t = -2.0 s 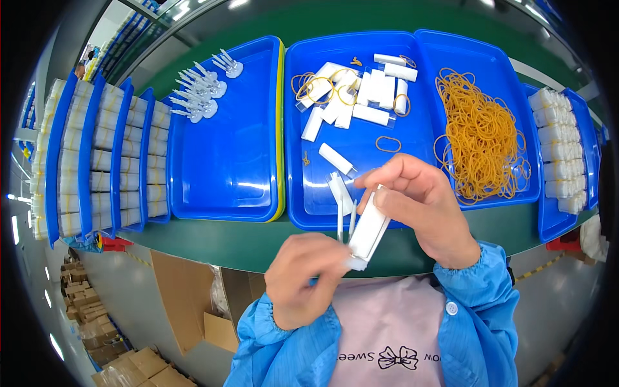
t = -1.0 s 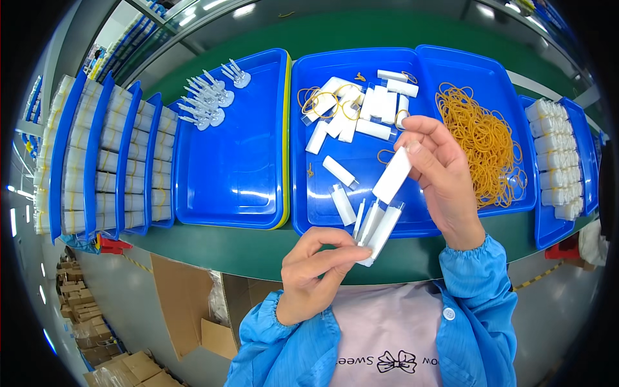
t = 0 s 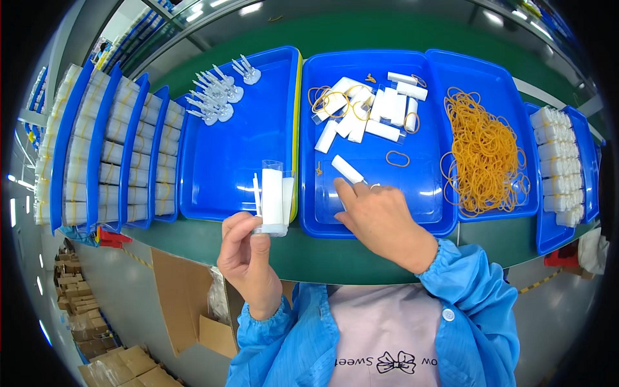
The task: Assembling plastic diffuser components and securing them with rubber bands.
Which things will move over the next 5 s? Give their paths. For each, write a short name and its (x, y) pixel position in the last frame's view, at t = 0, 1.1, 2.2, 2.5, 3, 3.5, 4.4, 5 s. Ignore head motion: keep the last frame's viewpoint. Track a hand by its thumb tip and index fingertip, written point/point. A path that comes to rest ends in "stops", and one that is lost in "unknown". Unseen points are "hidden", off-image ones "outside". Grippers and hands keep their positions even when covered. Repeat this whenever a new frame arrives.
white pronged diffuser assembly: (271, 223) (368, 253) (258, 254) (287, 268) (255, 242) (289, 250) (297, 240) (307, 242)
yellow rubber band: hidden hidden hidden (312, 229) (312, 220) (338, 217) (346, 227) (346, 228)
left hand: (267, 233)/(260, 219) (353, 269)/(370, 259) (294, 250)/(276, 238) (315, 235)/(286, 217) (294, 228)/(256, 201) (330, 234)/(285, 192) (345, 237)/(300, 177) (343, 230)/(300, 180)
right hand: (346, 215)/(341, 185) (377, 189)/(373, 167) (318, 190)/(321, 188) (319, 226)/(322, 220) (334, 217)/(338, 212) (348, 217)/(353, 212) (350, 223)/(355, 217) (347, 223)/(348, 207)

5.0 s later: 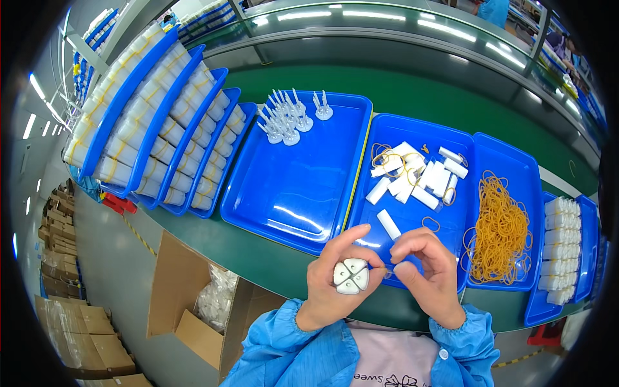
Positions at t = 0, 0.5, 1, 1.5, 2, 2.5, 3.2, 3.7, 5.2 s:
white pronged diffuser assembly: (351, 276) (339, 267) (334, 294) (345, 260) (391, 284) (431, 283) (451, 289) (550, 312) (553, 296)
white wedge-shaped tube: (426, 198) (426, 198) (426, 198) (426, 198) (426, 198) (426, 198) (426, 198) (426, 198) (414, 217)
yellow rubber band: (388, 271) (381, 259) (405, 295) (406, 277) (407, 263) hidden hidden hidden hidden
left hand: (381, 273)/(363, 223) (375, 264)/(347, 217) (347, 334)/(393, 256) (376, 282)/(377, 253) (397, 278)/(399, 236) (423, 312)/(423, 235) (438, 306)/(437, 239) (380, 229)/(383, 196) (287, 199)/(275, 166)
right hand: (391, 267)/(394, 255) (375, 299)/(381, 256) (511, 237)/(465, 244) (414, 332)/(421, 319) (421, 296)/(421, 240) (420, 297)/(432, 269) (430, 303)/(453, 266) (544, 314)/(558, 310) (425, 222)/(425, 216)

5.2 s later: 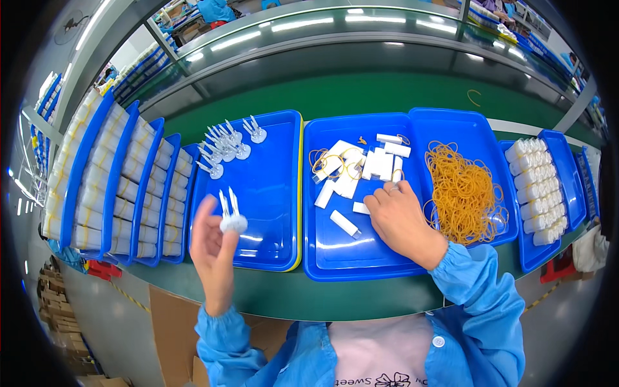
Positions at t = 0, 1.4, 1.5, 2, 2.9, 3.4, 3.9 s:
white pronged diffuser assembly: (232, 219) (360, 296) (358, 297) (357, 301) (359, 304) (358, 298) (314, 285)
white wedge-shaped tube: (367, 209) (407, 254) (406, 256) (407, 262) (401, 275) (371, 286) (322, 265)
left hand: (236, 228)/(217, 201) (355, 299)/(358, 291) (353, 301)/(357, 294) (353, 304)/(356, 299) (357, 308)/(357, 300) (354, 303)/(347, 292) (315, 293)/(309, 285)
right hand: (378, 211)/(376, 205) (416, 245)/(409, 245) (415, 247)/(409, 248) (415, 248)/(408, 252) (407, 264)/(401, 263) (379, 280)/(370, 265) (347, 219)/(340, 205)

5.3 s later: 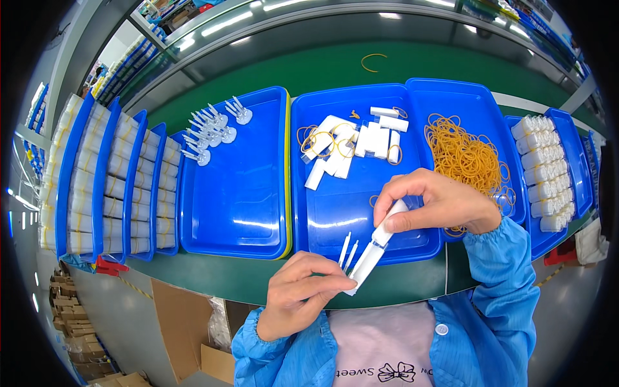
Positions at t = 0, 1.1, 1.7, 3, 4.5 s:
white pronged diffuser assembly: (350, 281) (335, 259) (339, 260) (333, 240) (351, 264)
white wedge-shaped tube: (389, 223) (349, 239) (351, 240) hidden hidden
white wedge-shaped tube: hidden (366, 139) (360, 177) (336, 219) (341, 241)
left hand: (346, 288)/(350, 281) (330, 266)/(330, 255) (335, 268)/(335, 259) (326, 248)/(318, 235) (338, 277)/(353, 271)
right hand: (389, 235)/(380, 227) (352, 145)/(358, 141) (369, 149)/(361, 152) (348, 176)/(330, 178) (370, 206)/(363, 203)

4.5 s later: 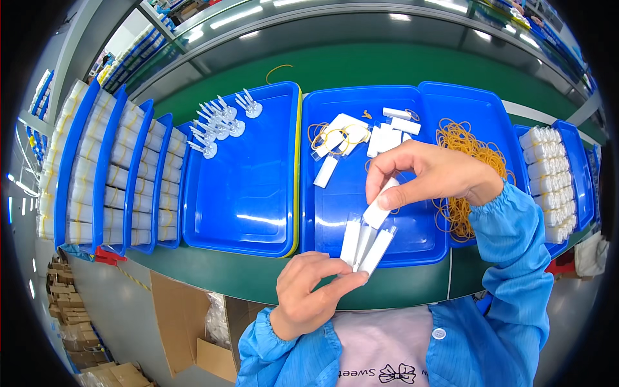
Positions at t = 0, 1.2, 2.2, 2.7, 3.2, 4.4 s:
white pronged diffuser assembly: (359, 266) (351, 281) (338, 252) (322, 248) (329, 279) (564, 260)
yellow rubber band: hidden hidden (353, 234) (372, 252) (401, 283) hidden
left hand: (345, 278)/(361, 273) (366, 289)/(388, 255) (375, 254)/(357, 234) (367, 264)/(357, 237) (374, 303)/(367, 265) (291, 228)/(280, 191)
right hand: (383, 208)/(375, 205) (368, 205)/(367, 197) (356, 230)/(362, 232) (385, 287)/(382, 278) (461, 289)/(445, 252) (549, 268)/(565, 254)

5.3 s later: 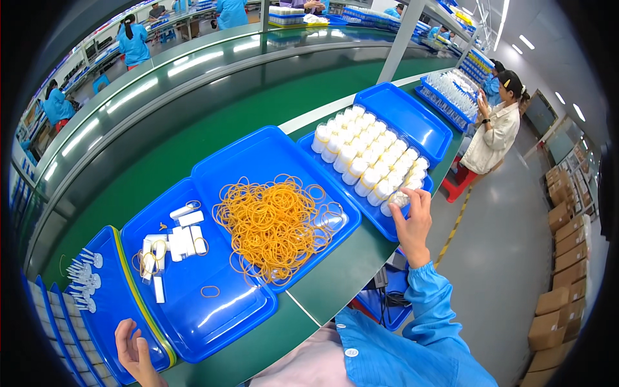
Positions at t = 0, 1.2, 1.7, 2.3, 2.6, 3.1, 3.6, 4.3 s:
white pronged diffuser assembly: (395, 203) (378, 220) (378, 220) hidden hidden hidden hidden hidden
white pronged diffuser assembly: hidden (85, 259) (95, 283) (156, 363) (193, 358) (195, 353) (191, 350) (170, 347)
white wedge-shaped tube: hidden (198, 308) (198, 308) (197, 312) (164, 314) (160, 313) (160, 312) (161, 331)
left hand: (139, 337)/(126, 320) (100, 259)/(91, 250) (103, 279)/(96, 273) (178, 360)/(169, 353) (215, 354)/(208, 346) (219, 351)/(213, 343) (214, 349)/(210, 341) (194, 346)/(182, 344)
right hand: (392, 206)/(405, 191) (199, 257)/(184, 249) (213, 269)/(201, 269) (215, 289)/(219, 277) (187, 274)/(190, 268) (181, 269)/(188, 272) (183, 273)/(189, 275) (201, 302)/(203, 292)

